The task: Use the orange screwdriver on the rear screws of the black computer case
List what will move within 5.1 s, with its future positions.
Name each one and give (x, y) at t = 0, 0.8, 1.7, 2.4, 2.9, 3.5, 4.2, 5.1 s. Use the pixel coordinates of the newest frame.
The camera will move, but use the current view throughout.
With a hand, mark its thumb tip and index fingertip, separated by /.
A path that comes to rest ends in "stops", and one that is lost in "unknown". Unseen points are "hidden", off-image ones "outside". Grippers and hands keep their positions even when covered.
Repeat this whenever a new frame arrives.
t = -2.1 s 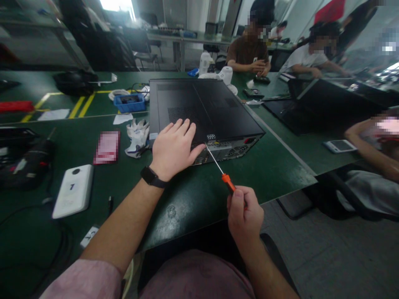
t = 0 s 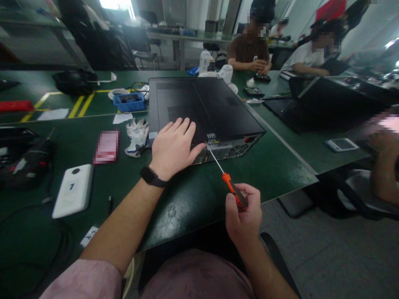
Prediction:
right hand: (230, 193)/(233, 189) (231, 190)/(233, 189) (237, 187)/(234, 187) (233, 190)/(235, 185) (235, 191)/(236, 184) (239, 190)/(237, 187) (239, 189)/(238, 186) (233, 192)/(238, 185)

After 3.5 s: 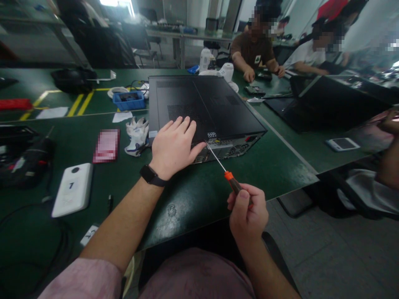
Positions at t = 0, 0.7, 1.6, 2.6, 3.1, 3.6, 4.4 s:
orange and black screwdriver: (229, 176) (230, 176) (229, 177) (236, 166) (233, 170) (231, 174) (230, 175)
right hand: (239, 189)/(238, 186) (240, 188)/(239, 185) (233, 191)/(239, 184) (244, 175)/(245, 170) (242, 179)/(244, 171) (240, 179)/(238, 175) (238, 186)/(238, 178)

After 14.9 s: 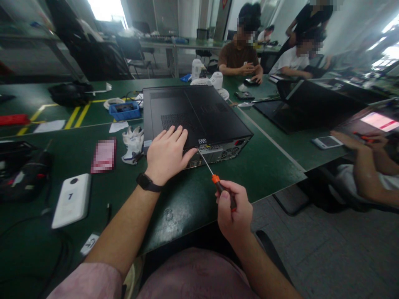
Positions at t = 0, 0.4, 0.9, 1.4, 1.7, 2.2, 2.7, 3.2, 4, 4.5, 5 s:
left hand: (194, 148)/(188, 131) (194, 148)/(188, 131) (195, 148)/(188, 131) (195, 149)/(189, 131) (195, 149)/(191, 132) (194, 149)/(193, 136) (194, 148)/(197, 147) stops

